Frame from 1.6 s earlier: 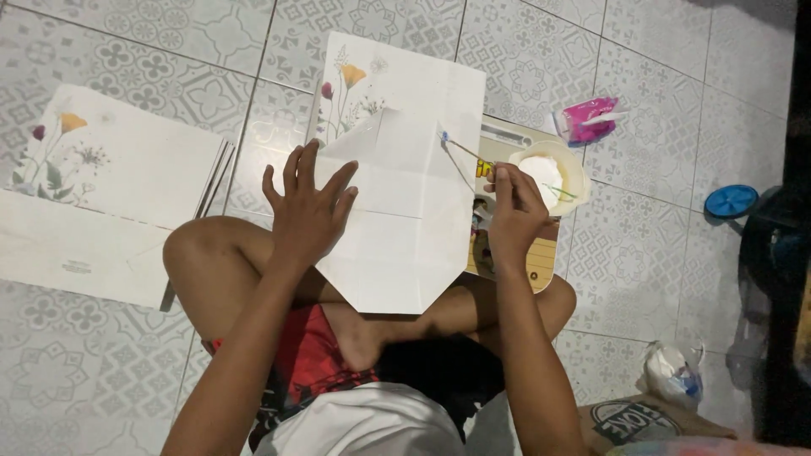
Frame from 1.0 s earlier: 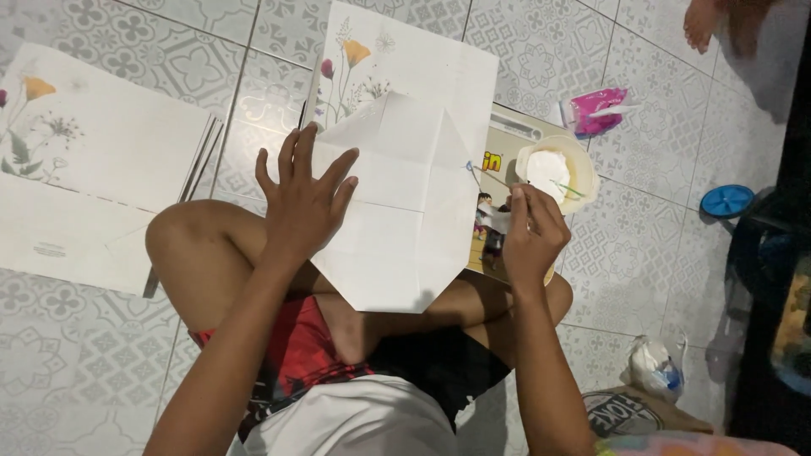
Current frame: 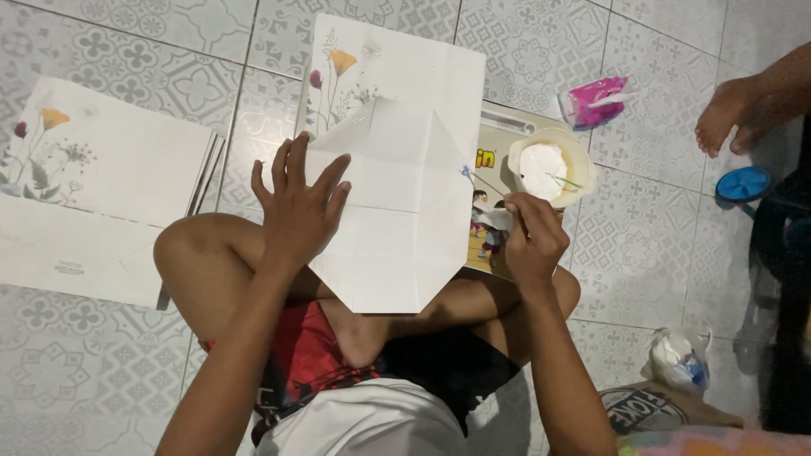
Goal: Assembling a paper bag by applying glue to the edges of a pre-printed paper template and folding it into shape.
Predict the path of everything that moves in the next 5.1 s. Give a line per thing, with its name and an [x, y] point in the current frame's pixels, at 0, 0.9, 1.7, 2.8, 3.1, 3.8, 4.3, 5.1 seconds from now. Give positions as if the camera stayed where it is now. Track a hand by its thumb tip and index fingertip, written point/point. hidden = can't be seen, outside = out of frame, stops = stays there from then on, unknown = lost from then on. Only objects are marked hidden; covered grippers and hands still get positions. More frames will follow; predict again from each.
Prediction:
white floral paper bag: [390, 165] [392, 167] [396, 170] [399, 172] [397, 172] [401, 173] [410, 159] [407, 145]
thin blue-tipped glue brush: [497, 193] [465, 149] [483, 176] [480, 177] [465, 154] [570, 188] [565, 188] [565, 199]
left hand: [345, 185]/[346, 161] [345, 184]/[345, 160] [351, 186]/[350, 161] [351, 187]/[350, 163] [351, 186]/[350, 162] [347, 189]/[347, 157] [362, 166]/[347, 111] [376, 177]/[361, 152]
right hand: [514, 199]/[506, 197] [485, 157]/[474, 151] [504, 188]/[494, 188] [496, 189]/[491, 187] [483, 167]/[474, 161] [598, 211]/[594, 200] [541, 189]/[557, 172] [425, 189]/[437, 162]

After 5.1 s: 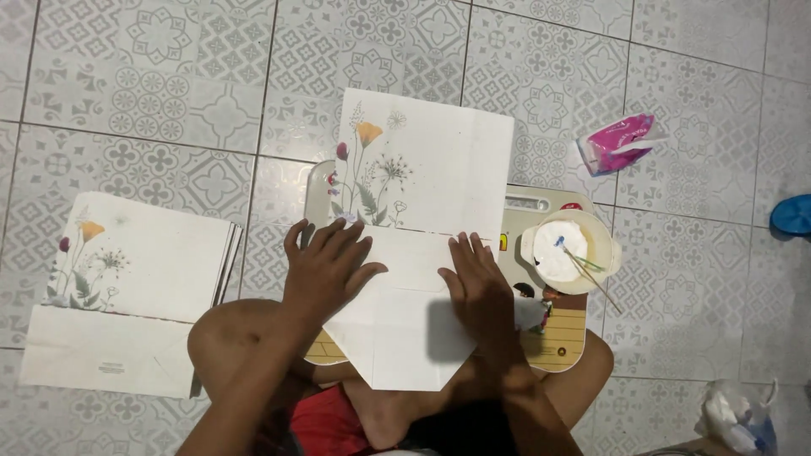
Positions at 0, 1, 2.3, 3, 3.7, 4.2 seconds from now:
white floral paper bag: [417, 228] [418, 229] [422, 220] [373, 225] [380, 228] [367, 225]
thin blue-tipped glue brush: [589, 275] [589, 275] [589, 275] [638, 255] [623, 269] [623, 268]
left hand: [386, 267]/[371, 240] [375, 255]/[376, 217] [380, 240]/[386, 215] [389, 278]/[364, 261] [477, 271]/[480, 234] [468, 270]/[467, 239]
right hand: [438, 269]/[449, 241] [453, 264]/[454, 238] [587, 285]/[617, 271] [636, 254]/[637, 245] [626, 269]/[619, 261] [630, 271]/[624, 262]

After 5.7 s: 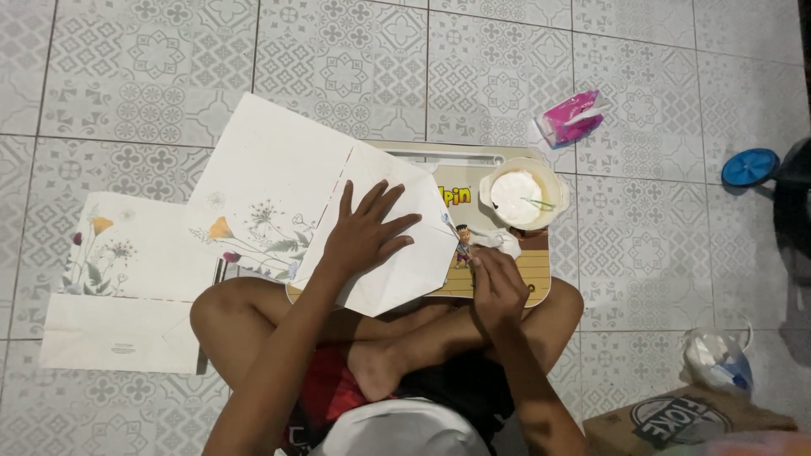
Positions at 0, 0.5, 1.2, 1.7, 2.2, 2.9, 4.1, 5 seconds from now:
white floral paper bag: [324, 208] [324, 208] [324, 205] [327, 207] [326, 208] [323, 207] [310, 216] [306, 215]
thin blue-tipped glue brush: [468, 248] [449, 211] [464, 248] [457, 230] [455, 228] [478, 255] [530, 226] [476, 236]
left hand: [416, 241]/[416, 219] [416, 241]/[414, 219] [417, 241]/[416, 218] [417, 241]/[415, 218] [417, 242]/[415, 218] [419, 243]/[415, 219] [408, 220]/[402, 200] [407, 220]/[402, 202]
right hand: [476, 256]/[470, 251] [460, 218]/[453, 209] [473, 256]/[467, 250] [466, 240]/[458, 233] [463, 233]/[454, 225] [483, 264]/[477, 261] [548, 243]/[542, 234] [488, 241]/[482, 240]

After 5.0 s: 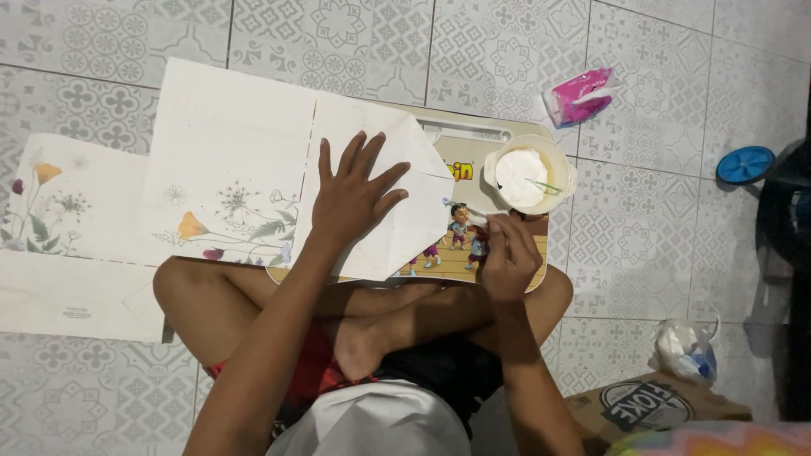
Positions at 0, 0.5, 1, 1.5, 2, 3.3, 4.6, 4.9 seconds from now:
thin blue-tipped glue brush: [482, 215] [479, 240] [484, 196] [489, 211] [485, 232] [463, 260] [435, 280] [454, 258]
left hand: [409, 190]/[404, 169] [409, 190]/[404, 169] [410, 188]/[404, 166] [418, 203]/[407, 162] [414, 224]/[406, 161] [414, 213]/[400, 154] stops
right hand: [494, 222]/[487, 220] [498, 246]/[487, 248] [499, 203]/[491, 202] [498, 215]/[489, 215] [500, 235]/[489, 236] [475, 265]/[469, 262] [448, 286]/[448, 288] [473, 258]/[471, 263]

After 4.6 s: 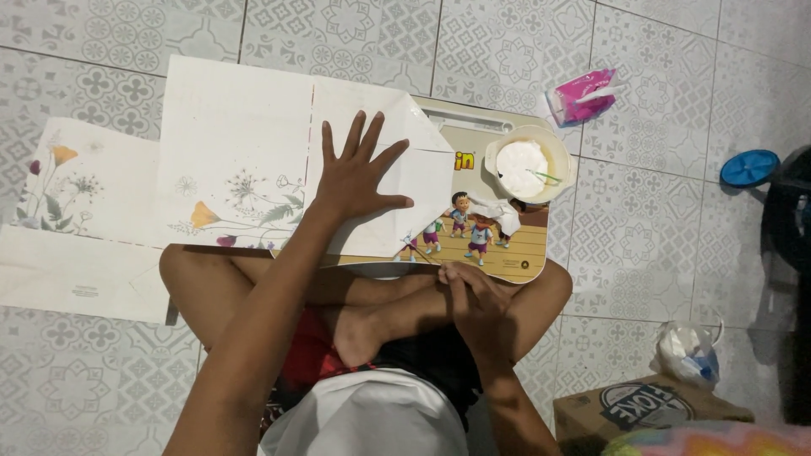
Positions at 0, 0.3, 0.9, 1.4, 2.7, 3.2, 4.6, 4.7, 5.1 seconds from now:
white floral paper bag: [303, 158] [301, 159] [304, 158] [305, 159] [303, 158] [307, 161] [313, 149] [315, 148] [319, 145]
thin blue-tipped glue brush: [433, 263] [453, 244] [430, 258] [449, 251] [460, 242] [478, 227] [537, 195] stops
left hand: [415, 201]/[403, 143] [412, 202]/[403, 144] [416, 201]/[403, 143] [415, 200]/[403, 143] [414, 201]/[401, 143] [413, 199]/[403, 141] [350, 159]/[355, 136] [346, 157]/[347, 135] [343, 158]/[344, 137]
right hand: [446, 270]/[446, 271] [470, 244]/[469, 249] [440, 267]/[440, 267] [463, 259]/[454, 258] [476, 250]/[472, 250] [495, 237]/[490, 235] [540, 215]/[563, 205] [519, 235]/[526, 230] [466, 224]/[472, 212]

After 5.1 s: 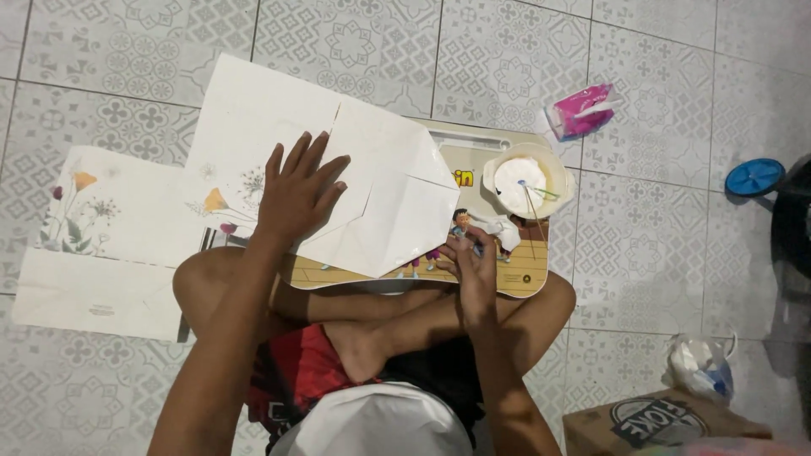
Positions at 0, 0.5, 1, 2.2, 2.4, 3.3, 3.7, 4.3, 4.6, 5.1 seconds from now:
white floral paper bag: [322, 171] [314, 169] [350, 154] [357, 145] [360, 145] stops
left hand: [345, 182]/[345, 161] [346, 182]/[349, 160] [367, 169]/[398, 153] [370, 272]/[350, 227] [345, 279]/[332, 242] [346, 284]/[340, 253] [373, 253]/[369, 220] [363, 253]/[363, 220] [366, 270]/[374, 227] [339, 277]/[326, 243]
right hand: [466, 242]/[472, 229] [413, 231]/[423, 200] [379, 254]/[383, 221] [406, 239]/[420, 202] [414, 242]/[430, 205] [364, 224]/[359, 196] [376, 235]/[375, 205] [416, 239]/[421, 209] [380, 262]/[380, 230] [398, 260]/[398, 232]

